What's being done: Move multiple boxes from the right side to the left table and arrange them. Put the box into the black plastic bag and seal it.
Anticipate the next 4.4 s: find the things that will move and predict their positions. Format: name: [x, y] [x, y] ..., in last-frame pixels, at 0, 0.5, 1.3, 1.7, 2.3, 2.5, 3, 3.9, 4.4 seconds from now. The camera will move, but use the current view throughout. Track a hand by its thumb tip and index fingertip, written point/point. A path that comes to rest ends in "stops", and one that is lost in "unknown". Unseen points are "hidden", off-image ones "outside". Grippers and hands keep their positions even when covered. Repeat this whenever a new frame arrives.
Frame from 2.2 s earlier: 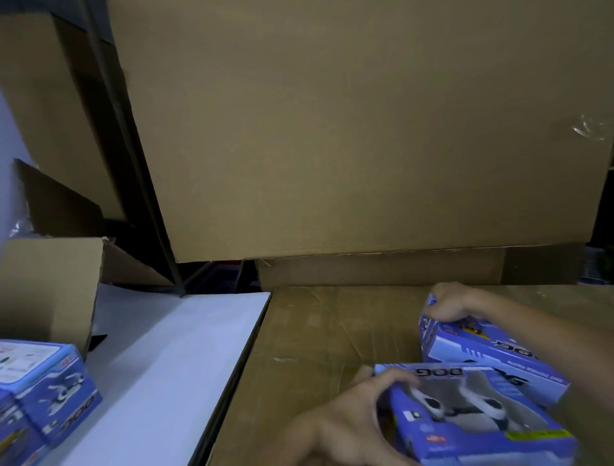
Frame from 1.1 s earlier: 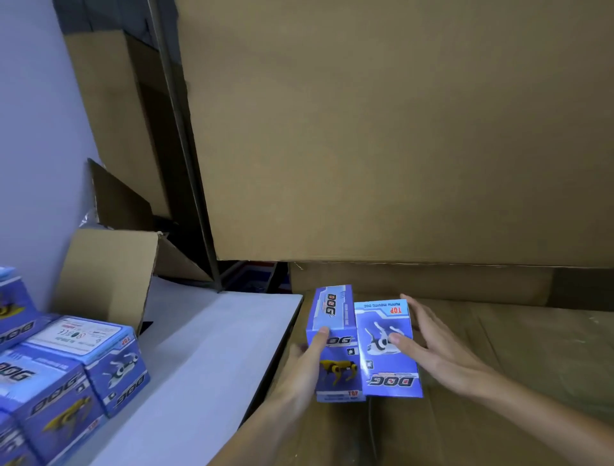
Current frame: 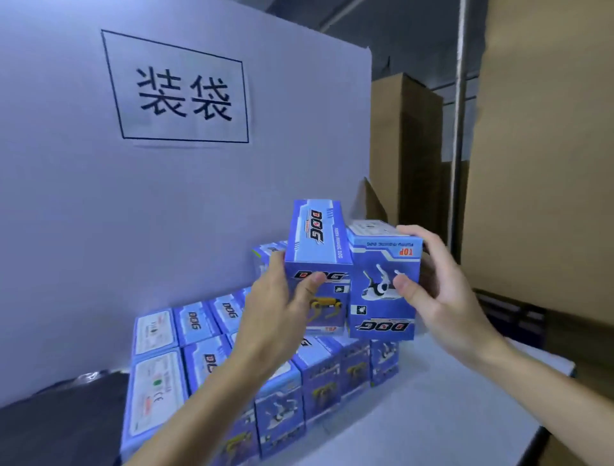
blue robot dog toy box: [318, 264] [187, 305] [219, 291] stops
blue robot dog toy box: [382, 281] [236, 289] [250, 268] [254, 284] stops
blue robot dog toy box: [155, 408] [155, 408] [155, 408] [155, 408] [155, 408] [155, 408] [155, 408] [137, 439] [114, 441]
black plastic bag: [59, 428] [59, 428] [59, 428] [59, 428] outside outside outside outside outside
left hand: [317, 269]/[313, 259] [183, 296]/[172, 306] [143, 317]/[148, 302] outside/[37, 460] outside outside outside outside outside
right hand: [393, 275]/[398, 231] [239, 283]/[230, 257] [231, 297]/[226, 276] [133, 413]/[135, 380] [140, 410]/[134, 388] [141, 407]/[128, 395] [139, 410]/[132, 385] outside/[130, 435] [128, 417]/[133, 375]

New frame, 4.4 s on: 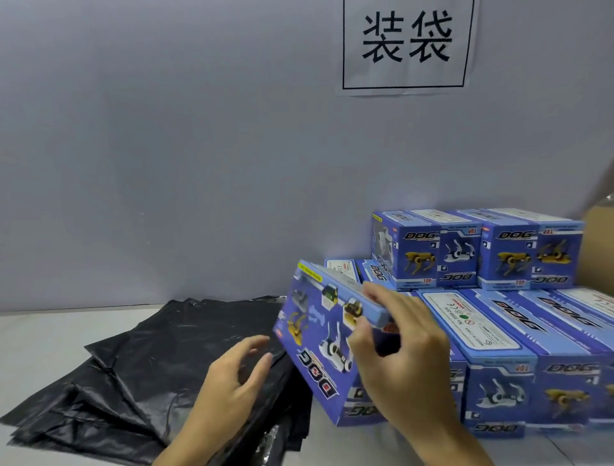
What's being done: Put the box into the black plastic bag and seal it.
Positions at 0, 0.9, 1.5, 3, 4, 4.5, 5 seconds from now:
blue robot dog toy box: [334, 341] [315, 310] [302, 323] [291, 371] [301, 361] [307, 359] [321, 365]
black plastic bag: [187, 365] [189, 367] [175, 377] [165, 367] [168, 374] [176, 357] [198, 361]
left hand: [272, 354]/[274, 340] [259, 399]/[258, 356] [218, 367]/[221, 374] [219, 348]/[225, 341] [252, 341]/[259, 312] [241, 331]/[247, 309] [271, 354]/[284, 329]
right hand: [363, 318]/[360, 286] [362, 310]/[389, 268] [348, 316]/[377, 279] [330, 342]/[345, 325] [337, 342]/[352, 320] [339, 342]/[350, 329] [335, 351]/[357, 330]

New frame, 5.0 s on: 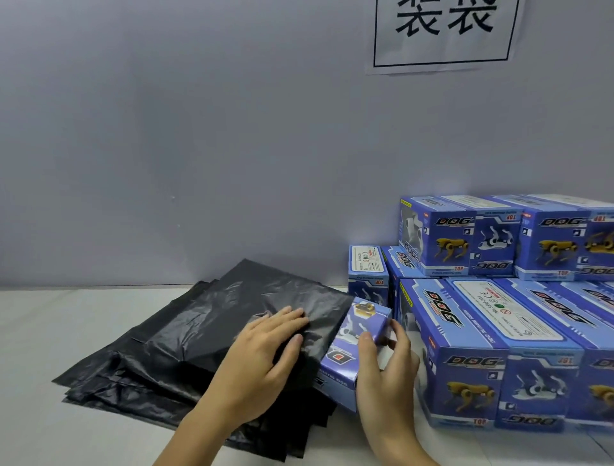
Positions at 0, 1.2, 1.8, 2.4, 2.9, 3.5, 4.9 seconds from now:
blue robot dog toy box: [345, 348] [339, 338] [314, 352] [292, 365] hidden hidden hidden
black plastic bag: [245, 327] [279, 314] [312, 330] [277, 348] [277, 348] [278, 356] [269, 335]
left hand: [299, 333]/[311, 310] [270, 306]/[283, 316] [286, 318]/[299, 329] [235, 315]/[224, 301] [280, 375]/[301, 321] [237, 358]/[261, 325] [206, 334]/[212, 330]
right hand: [362, 334]/[384, 315] [325, 325]/[343, 309] [341, 325]/[329, 321] [330, 374]/[323, 374] [321, 372]/[316, 322] [356, 353]/[333, 342] [351, 328]/[342, 345]

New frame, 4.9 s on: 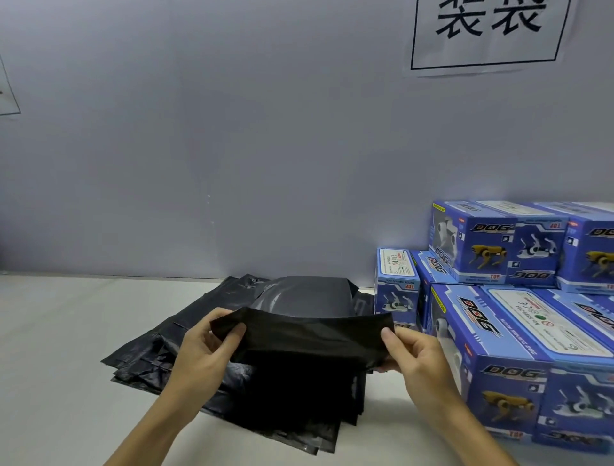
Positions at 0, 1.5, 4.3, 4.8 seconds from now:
black plastic bag: [302, 331] [316, 326] hidden hidden
left hand: [244, 327]/[250, 323] [296, 315]/[284, 320] unknown
right hand: [382, 331]/[373, 346] [349, 335]/[356, 324] unknown

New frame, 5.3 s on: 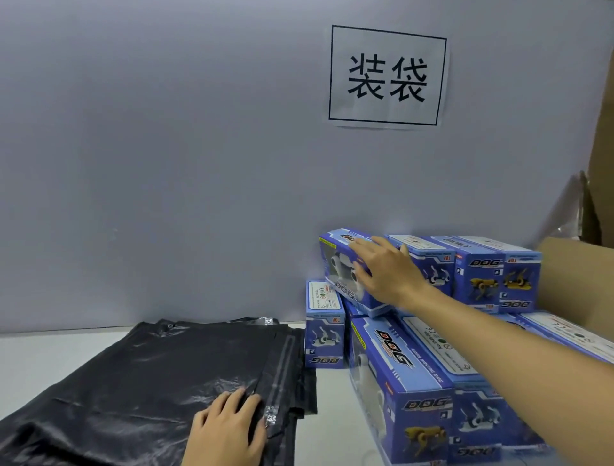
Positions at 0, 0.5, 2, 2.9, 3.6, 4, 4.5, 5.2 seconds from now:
blue robot dog toy box: [357, 271] [302, 283] [284, 351] [273, 394] [271, 398] [272, 395] stops
black plastic bag: [182, 384] [179, 383] [164, 391] [151, 383] [154, 377] [150, 375] [161, 373] [185, 365]
left hand: [271, 405]/[272, 377] [242, 390]/[230, 425] [231, 404]/[229, 399] [186, 380]/[188, 384] [191, 367]/[195, 367] [202, 365]/[206, 366] [218, 371]/[226, 370] [165, 349]/[158, 384]
right hand: [356, 262]/[351, 244] [344, 270]/[339, 255] [328, 327]/[336, 315] [311, 357]/[299, 365] [310, 352]/[318, 348] [304, 354]/[318, 350] [304, 358]/[316, 353] [307, 359]/[319, 354]

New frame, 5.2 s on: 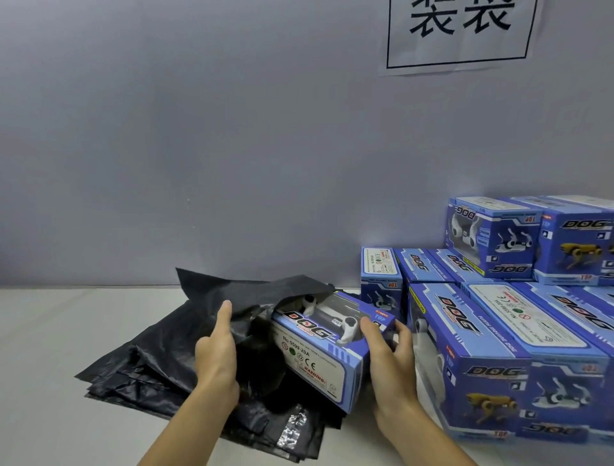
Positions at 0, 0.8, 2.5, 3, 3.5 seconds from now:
blue robot dog toy box: [328, 346] [327, 343] [342, 357] [336, 358] [330, 359]
black plastic bag: [249, 317] [248, 314] [281, 319] [272, 315] [263, 312]
left hand: [232, 300]/[228, 330] [254, 295]/[270, 307] [275, 300]/[295, 310] unknown

